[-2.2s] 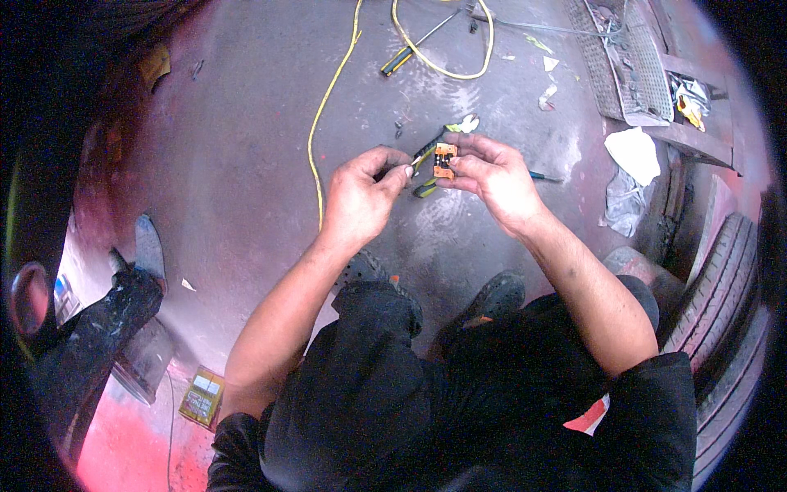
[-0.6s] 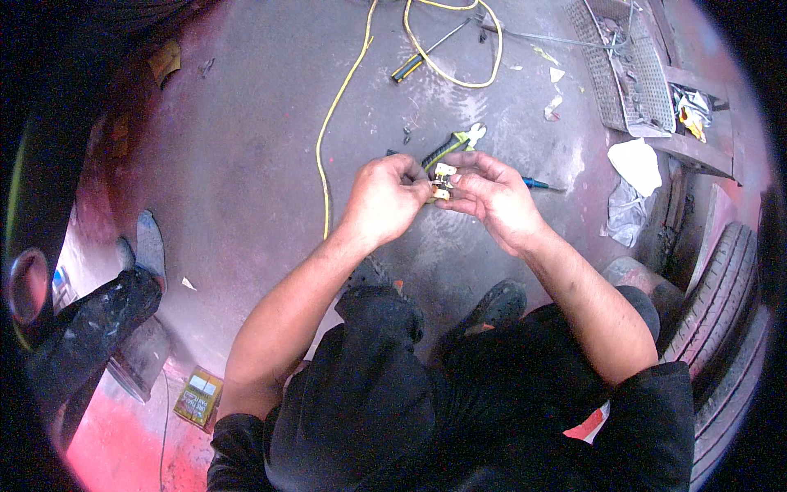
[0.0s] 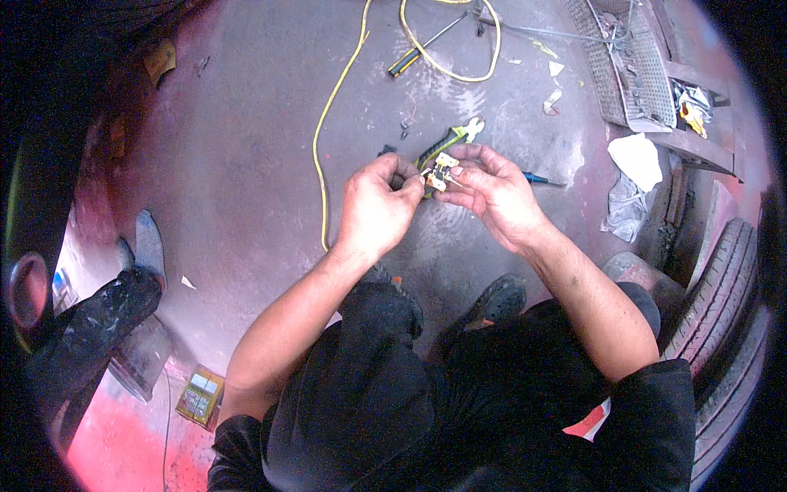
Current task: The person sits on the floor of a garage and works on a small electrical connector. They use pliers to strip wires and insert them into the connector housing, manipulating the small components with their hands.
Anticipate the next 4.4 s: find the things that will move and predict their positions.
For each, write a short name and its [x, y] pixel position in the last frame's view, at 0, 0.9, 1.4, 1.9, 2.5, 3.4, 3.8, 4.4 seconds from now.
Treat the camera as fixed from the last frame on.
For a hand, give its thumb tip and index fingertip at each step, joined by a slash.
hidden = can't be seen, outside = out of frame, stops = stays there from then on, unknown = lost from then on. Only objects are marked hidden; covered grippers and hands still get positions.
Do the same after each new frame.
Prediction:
small orange and black electrical connector: [440, 172] [436, 168] [440, 171] [437, 178] [435, 178] [439, 191] [442, 194] [435, 196]
left hand: [415, 180]/[411, 182] [423, 194]/[419, 166] [424, 196]/[421, 174] [420, 184]/[418, 178] [423, 201]/[420, 182] [420, 218]/[426, 206] [431, 225]/[430, 211] [424, 202]/[426, 210]
right hand: [457, 166]/[450, 152] [449, 173]/[441, 147] [441, 203]/[442, 146] [445, 206]/[436, 157] [443, 210]/[435, 150] [447, 187]/[440, 183] [449, 191]/[446, 194] [443, 209]/[444, 194]

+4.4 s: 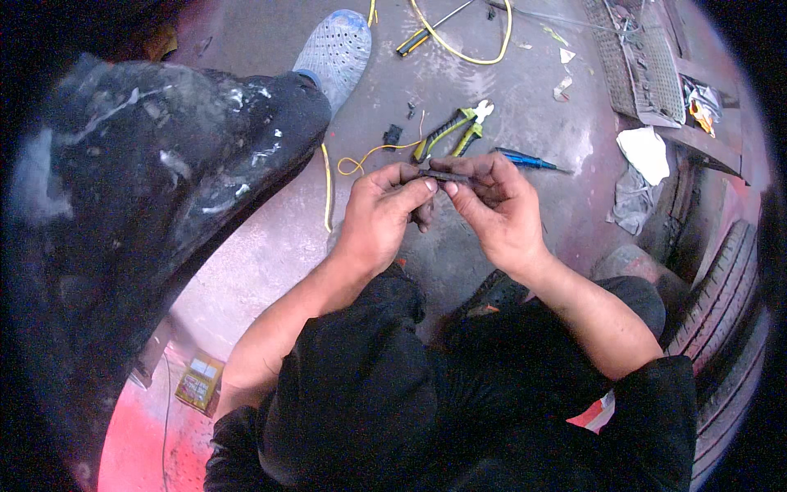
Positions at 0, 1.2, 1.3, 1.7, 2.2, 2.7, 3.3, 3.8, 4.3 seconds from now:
small orange and black electrical connector: [444, 176] [445, 182] [445, 182] [443, 193] [447, 207] [428, 201] [451, 195] [459, 191] [452, 183]
left hand: [433, 182]/[434, 189] [435, 190]/[432, 197] [436, 191]/[433, 198] [434, 198]/[423, 210] [438, 208]/[416, 215] [421, 203]/[411, 210] [435, 195]/[424, 200] [441, 203]/[424, 197] [442, 197]/[425, 196]
right hand: [453, 189]/[454, 174] [457, 190]/[448, 182] [456, 189]/[447, 183] [454, 196]/[443, 187] [455, 204]/[445, 200] [440, 202]/[429, 191] [467, 184]/[455, 191] [476, 175]/[460, 179] [468, 177]/[458, 181]

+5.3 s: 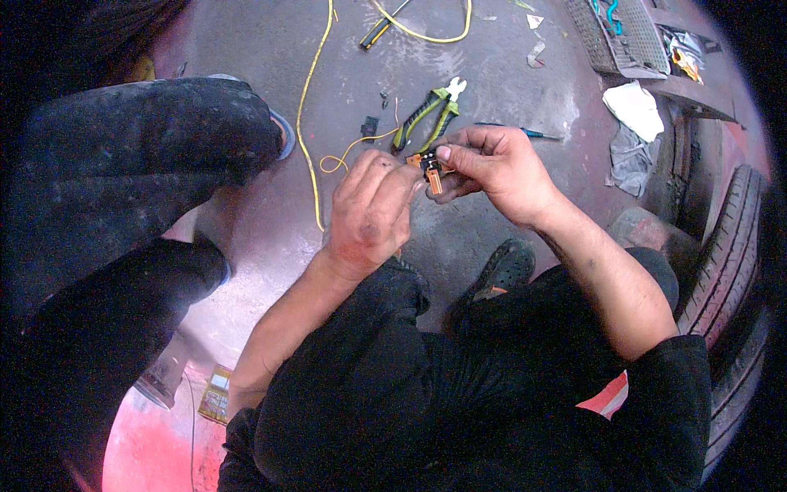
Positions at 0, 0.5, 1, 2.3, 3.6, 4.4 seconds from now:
small orange and black electrical connector: [429, 166] [424, 170] [425, 180] [427, 182] [422, 187] [428, 177]
left hand: [410, 185]/[413, 174] [407, 190]/[409, 175] [402, 207]/[418, 185] [407, 181]/[407, 196] [406, 194]/[405, 208] [411, 195]/[413, 200]
right hand: [442, 148]/[436, 163] [439, 154]/[431, 164] [438, 165]/[428, 170] [449, 164]/[432, 179] [440, 187]/[423, 163] [440, 178]/[423, 148]

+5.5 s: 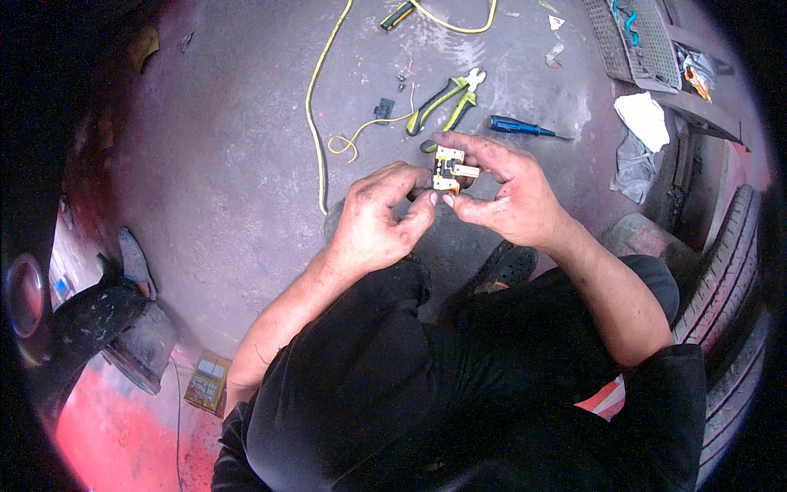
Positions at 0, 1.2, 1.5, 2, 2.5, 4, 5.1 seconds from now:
left hand: [428, 197]/[430, 183] [430, 191]/[425, 199] [430, 187]/[427, 198] [429, 184]/[430, 195] [428, 183]/[430, 197] [421, 175]/[422, 163] [429, 173]/[429, 175]
right hand: [457, 200]/[441, 138] [456, 212]/[441, 158] [457, 208]/[439, 152] [457, 207]/[444, 152] [456, 203]/[444, 145] [446, 194]/[445, 152] [450, 185]/[437, 180]

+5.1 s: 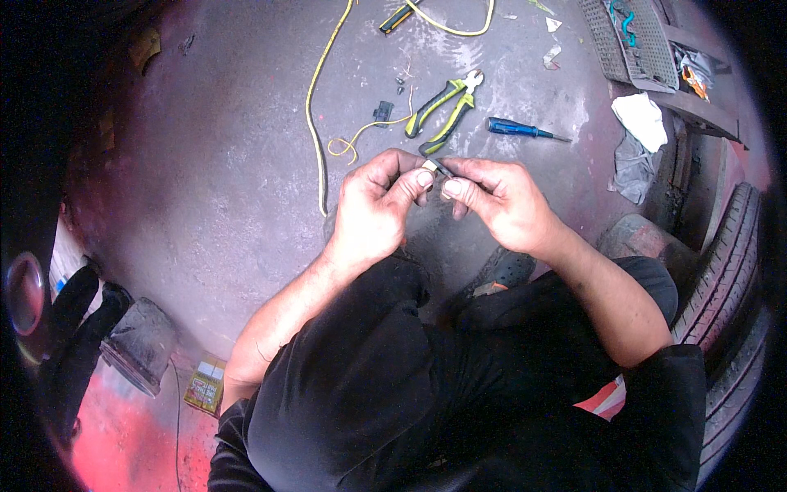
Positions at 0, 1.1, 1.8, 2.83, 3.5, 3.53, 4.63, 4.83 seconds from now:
small orange and black electrical connector: [437, 169] [451, 175] [453, 177] [454, 177] [459, 207] [460, 206] [502, 132] [496, 126]
left hand: [427, 174]/[427, 176] [435, 187]/[433, 154] [426, 185]/[431, 161] [427, 184]/[430, 159] [438, 208]/[442, 186] [437, 206]/[441, 184] [398, 74]/[388, 70] [390, 74]/[381, 71]
right hand: [448, 186]/[436, 181] [471, 161]/[442, 177] [471, 162]/[445, 179] [473, 162]/[444, 178] [455, 189]/[442, 194] [455, 188]/[442, 193] [520, 107]/[490, 109] [518, 101]/[486, 102]

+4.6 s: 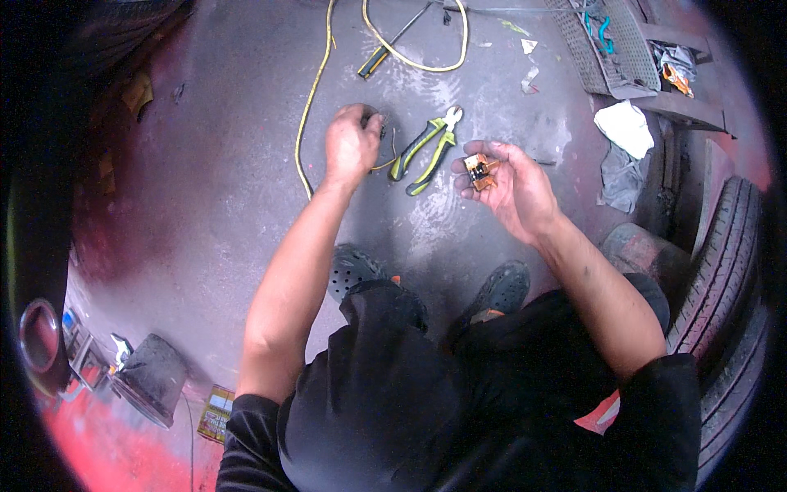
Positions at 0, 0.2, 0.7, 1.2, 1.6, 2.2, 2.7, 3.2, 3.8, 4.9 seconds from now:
small orange and black electrical connector: [480, 171] [473, 167] [474, 170] [479, 183] [478, 187] [477, 190] [484, 183] [453, 159] [412, 132] hidden
short bent metal wire: hidden hidden hidden hidden hidden hidden hidden hidden [357, 116] [378, 135]
short thin metal wire: hidden hidden hidden hidden hidden hidden hidden hidden [389, 91] [415, 129]
left hand: [378, 118]/[369, 114] [370, 120]/[362, 117] [402, 157]/[399, 143] [363, 127]/[357, 116] [384, 110]/[377, 98] [387, 112]/[381, 105] [378, 115]/[373, 114] [350, 139]/[347, 140] [351, 130]/[352, 129] [377, 149]/[377, 150]
right hand: [494, 144]/[467, 149] [492, 139]/[462, 144] [493, 145]/[464, 144] [480, 156]/[467, 164] [477, 163]/[467, 165] [474, 168]/[463, 168] [479, 158]/[471, 165] [394, 105]/[405, 106] [390, 100]/[392, 107] [414, 143]/[415, 142]

